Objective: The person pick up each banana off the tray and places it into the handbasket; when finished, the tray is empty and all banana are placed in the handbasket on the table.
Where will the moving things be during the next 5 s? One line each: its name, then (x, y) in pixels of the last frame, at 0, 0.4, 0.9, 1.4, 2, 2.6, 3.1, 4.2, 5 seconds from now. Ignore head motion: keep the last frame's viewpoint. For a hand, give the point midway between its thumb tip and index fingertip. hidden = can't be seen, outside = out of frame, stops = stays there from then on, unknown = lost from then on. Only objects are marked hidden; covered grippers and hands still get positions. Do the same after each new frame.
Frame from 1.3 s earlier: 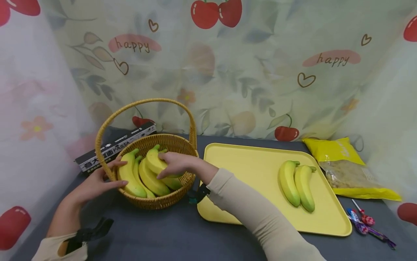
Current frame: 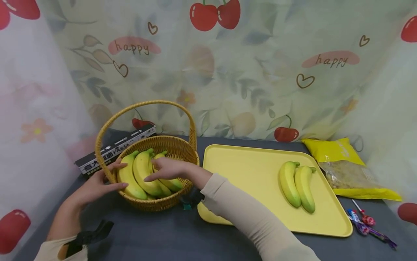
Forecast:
yellow banana: (287, 183) (287, 183) (287, 183) (287, 183) (287, 183) (284, 182) (278, 178) (256, 167) (210, 168)
right hand: (151, 175) (170, 171) (200, 173) (239, 176) (279, 166) (280, 172) (275, 174) (255, 170) (214, 171)

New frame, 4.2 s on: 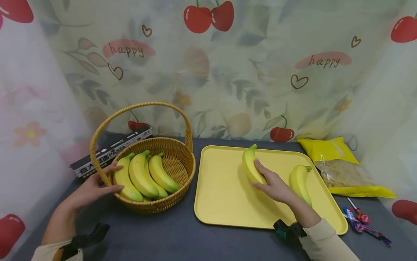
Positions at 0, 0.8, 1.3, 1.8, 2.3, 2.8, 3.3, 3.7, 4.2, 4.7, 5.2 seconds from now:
yellow banana: (251, 167) (205, 168) (175, 165) (157, 169) (154, 170) stops
right hand: (251, 170) (209, 171) (179, 166) (157, 163) (159, 169) (164, 168) (185, 161) (216, 163) (256, 165) (289, 165) (306, 168)

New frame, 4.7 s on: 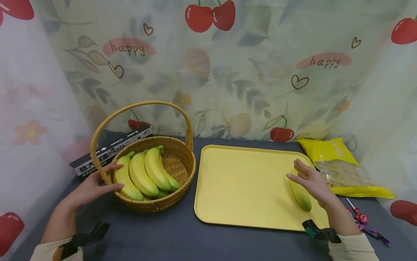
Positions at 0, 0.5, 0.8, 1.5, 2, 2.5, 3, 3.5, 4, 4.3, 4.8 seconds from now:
yellow banana: (298, 188) (298, 188) (298, 188) (298, 182) (296, 176) (278, 166) (248, 167) (213, 176) (180, 163) (171, 160) (167, 162)
right hand: (289, 165) (305, 168) (303, 173) (295, 179) (293, 172) (275, 165) (249, 166) (216, 174) (185, 164) (174, 159) (169, 159)

